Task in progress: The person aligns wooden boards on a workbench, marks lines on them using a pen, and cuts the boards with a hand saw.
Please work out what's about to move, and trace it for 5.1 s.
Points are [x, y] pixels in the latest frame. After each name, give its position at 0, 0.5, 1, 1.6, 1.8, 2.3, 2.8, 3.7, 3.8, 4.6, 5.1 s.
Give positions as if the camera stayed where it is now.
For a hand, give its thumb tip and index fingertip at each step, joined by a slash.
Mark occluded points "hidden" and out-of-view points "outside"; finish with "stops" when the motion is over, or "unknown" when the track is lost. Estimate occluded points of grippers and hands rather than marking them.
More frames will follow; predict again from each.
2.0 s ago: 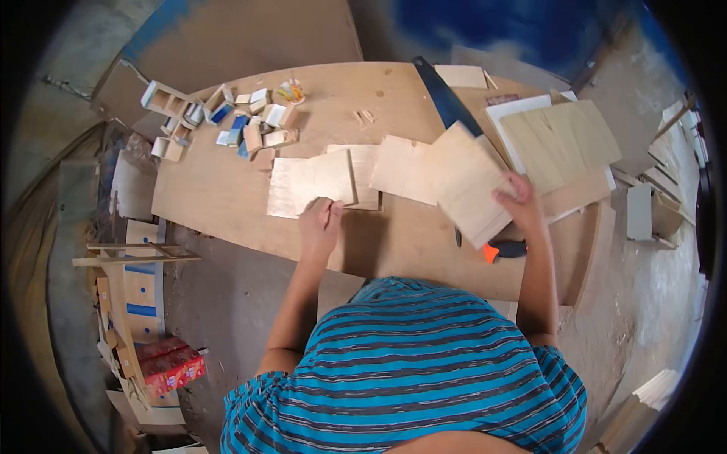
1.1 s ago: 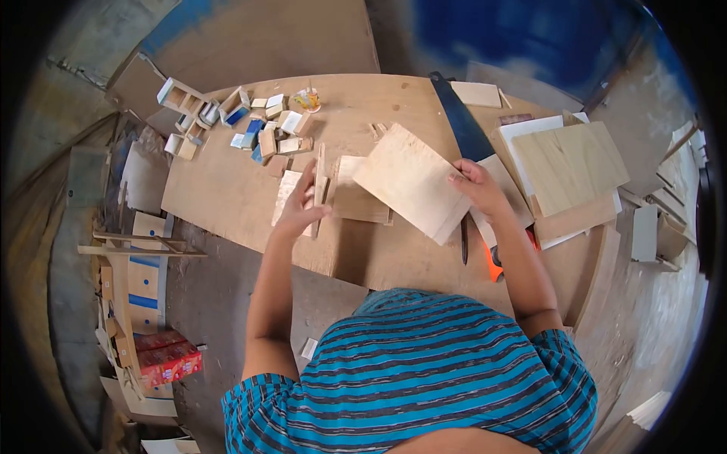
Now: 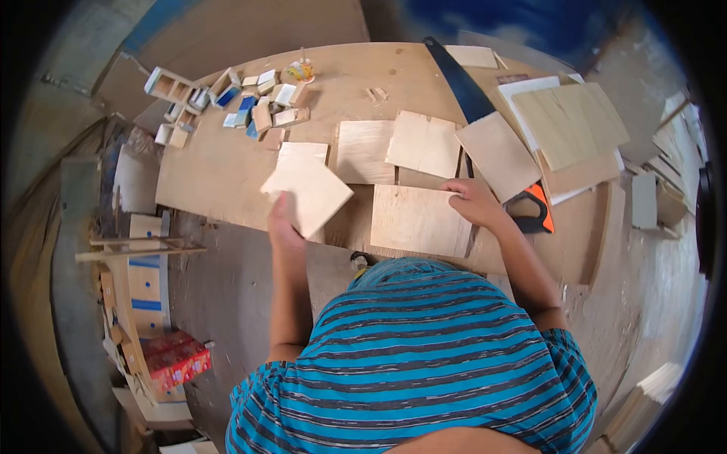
large rectangular plywood board: [421, 220] [409, 221] stops
square plywood board with chipped corner: [308, 194] [248, 199] [234, 210] [232, 208] [243, 197] [272, 180] [277, 184] [273, 159] [275, 151] [229, 173] [233, 188]
square pinkish plywood board: [302, 157] [302, 157] [294, 176] [300, 181] [310, 171] [344, 178] [351, 182] [351, 182] [351, 182] [351, 182] [350, 169]
square plywood board with pencil line: [425, 144] [425, 144] [425, 144] [425, 144] [425, 144] [425, 144] [417, 140] [304, 175] [307, 168] [259, 183] [263, 195]
left hand: [281, 193]/[291, 185] [235, 198]/[246, 187] [225, 207]/[236, 197] [220, 207]/[234, 196] [229, 194]/[244, 184] [257, 177]/[269, 167] [264, 182]/[278, 173] [275, 178]/[286, 171] [275, 169]/[286, 162] [232, 190]/[242, 180] [239, 204]/[249, 193]
right hand: [453, 200]/[441, 192] [431, 195]/[429, 187] [297, 206]/[285, 157] [296, 221]/[280, 169] [298, 217]/[285, 161] [324, 211]/[322, 153] [405, 174]/[405, 115] [471, 183]/[478, 167] [444, 206]/[453, 188] [367, 199]/[372, 156] [355, 207]/[333, 150]

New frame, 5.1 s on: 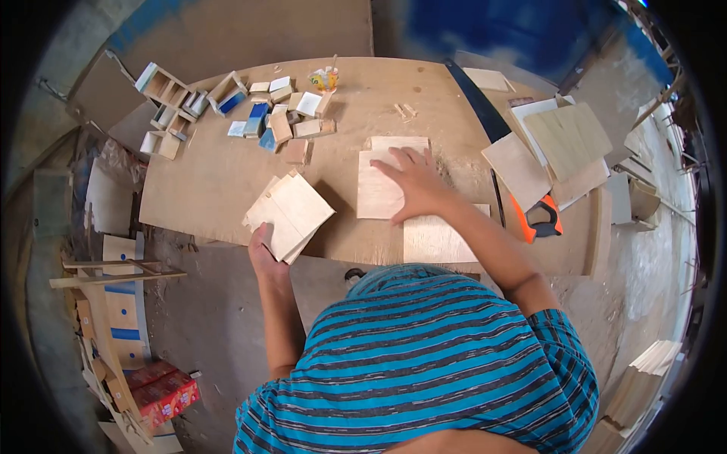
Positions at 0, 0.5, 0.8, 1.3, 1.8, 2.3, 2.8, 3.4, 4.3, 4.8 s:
large rectangular plywood board: [441, 237] [441, 237] [441, 237] [441, 237] [441, 237] [450, 236] [426, 160] [420, 209] [415, 216] [416, 215]
square plywood board with chipped corner: [261, 204] [276, 201] [280, 197] [288, 192] [309, 183] [353, 126] stops
square pinkish plywood board: [387, 185] [393, 179] [395, 176] [380, 132] [402, 108] stops
square pale plywood board: [401, 145] [385, 140] [387, 138] [411, 143] [419, 144] stops
square plywood board with pencil line: [291, 213] [306, 214] [312, 213] [317, 210] [338, 202] [380, 139] stops
left hand: [261, 223]/[268, 211] [280, 219]/[288, 209] [284, 218]/[291, 210] [287, 219]/[293, 211] [307, 207]/[314, 197] [355, 136]/[360, 132] [346, 166]/[356, 163] [372, 201]/[383, 198] [386, 219]/[384, 209] [384, 214]/[384, 205]
right hand: [398, 223]/[376, 165] [410, 190]/[394, 139] [408, 173]/[399, 130] [405, 117]/[401, 115] [471, 243]/[466, 199] [461, 243]/[466, 204] [452, 159]/[448, 158] [438, 186]/[431, 183] [486, 94]/[485, 67] [494, 96]/[497, 80]

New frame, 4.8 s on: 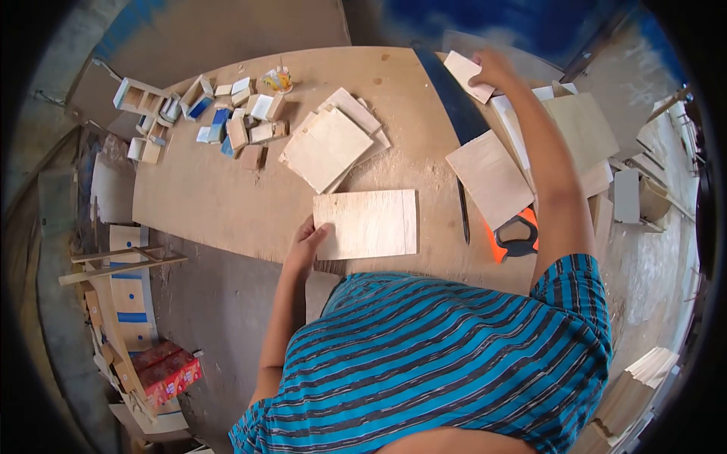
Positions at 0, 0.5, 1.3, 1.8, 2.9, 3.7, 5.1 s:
large rectangular plywood board: [366, 224] [378, 225] [398, 221] [399, 220] [402, 222] stops
small rectangular wood piece: [468, 76] [435, 124] [372, 224] [364, 224] [367, 229] stops
left hand: [328, 224]/[333, 213] [333, 227]/[347, 218] [360, 225]/[373, 218] [349, 221]/[369, 215] [362, 234]/[371, 222] [359, 236]/[368, 220] [361, 231]/[368, 221]
right hand: [472, 83]/[476, 64] [449, 137]/[451, 118] [388, 257]/[381, 190] [383, 265]/[357, 196] [381, 265]/[352, 207] [473, 182]/[471, 164] [478, 229]/[508, 193]

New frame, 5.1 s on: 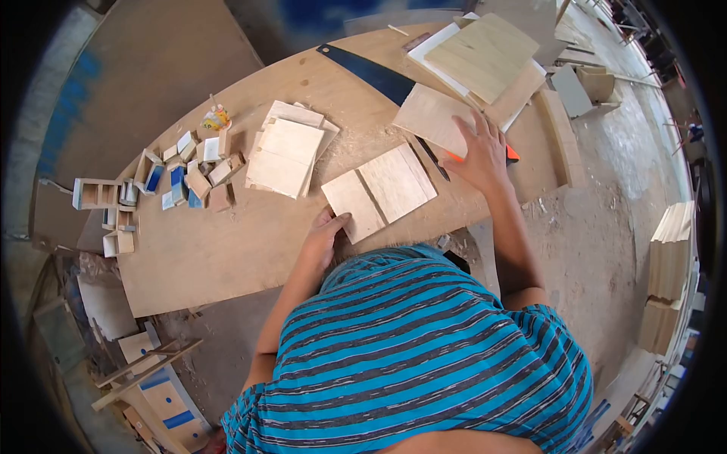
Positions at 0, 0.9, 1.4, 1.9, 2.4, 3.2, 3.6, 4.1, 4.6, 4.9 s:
thin tan plywood board: [437, 119] [435, 104] stops
black pen: [433, 158] [433, 158] [433, 158] [433, 158] [433, 158] [423, 144] [419, 146] [381, 167] [375, 176] [376, 180]
left hand: [347, 213]/[349, 204] [349, 215]/[342, 214] [348, 219]/[332, 224] [338, 239]/[342, 220] [340, 243]/[344, 222] [366, 235]/[349, 194] stops
right hand: [449, 161]/[458, 116] [461, 138]/[466, 132] [387, 206]/[387, 188] [369, 220]/[364, 188] [370, 218]/[364, 187] [428, 153]/[435, 147] [432, 152]/[434, 148] [374, 169]/[373, 168] [367, 178]/[369, 176] [368, 182]/[371, 180]

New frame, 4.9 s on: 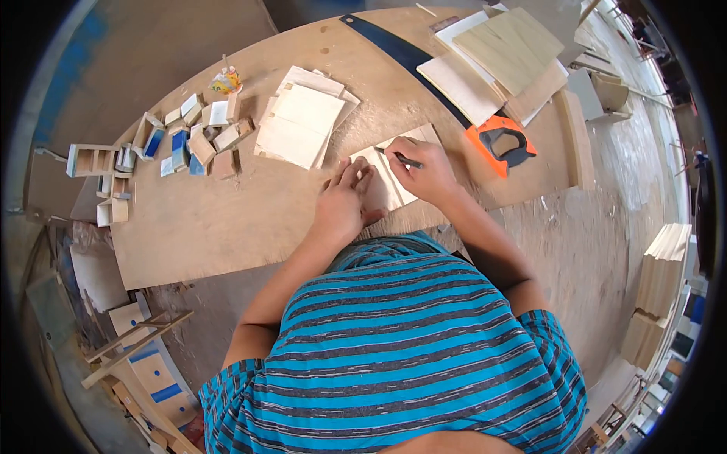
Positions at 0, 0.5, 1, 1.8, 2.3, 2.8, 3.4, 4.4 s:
small rectangular wood piece: [376, 182] [376, 182] [376, 182] [376, 182] [376, 182] [380, 183] [375, 189] [400, 163]
black pen: [400, 158] [408, 154] [401, 152] [476, 195] [421, 182] [380, 171] [365, 175] [394, 148]
left hand: [380, 214]/[369, 169] [379, 213]/[369, 169] [378, 213]/[368, 170] [379, 215]/[373, 168] [377, 221]/[373, 169] [374, 219]/[357, 159] [375, 219]/[354, 155] [373, 224]/[349, 156]
right hand: [391, 158]/[394, 157] [399, 156]/[399, 152] [390, 154]/[392, 151] [469, 183]/[468, 191] [416, 190]/[415, 177] [399, 216]/[375, 156] [391, 214]/[367, 163] [418, 193]/[379, 137]

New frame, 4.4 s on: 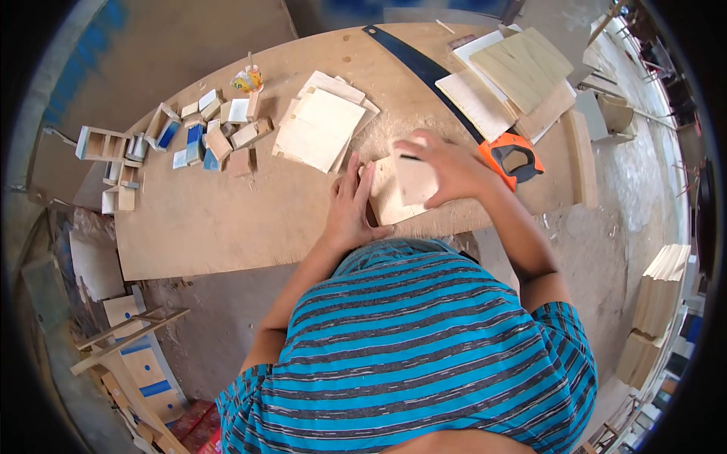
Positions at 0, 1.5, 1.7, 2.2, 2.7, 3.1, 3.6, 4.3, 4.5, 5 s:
small rectangular wood piece: [416, 173] [454, 172] [435, 181] [413, 183] stops
black pen: [411, 158] [454, 162] [431, 170] [408, 171] stops
left hand: [386, 231]/[368, 162] [378, 219]/[370, 162] stops
right hand: [433, 203]/[400, 146] [463, 215]/[447, 151] [447, 218]/[425, 160] [428, 218]/[402, 162] stops

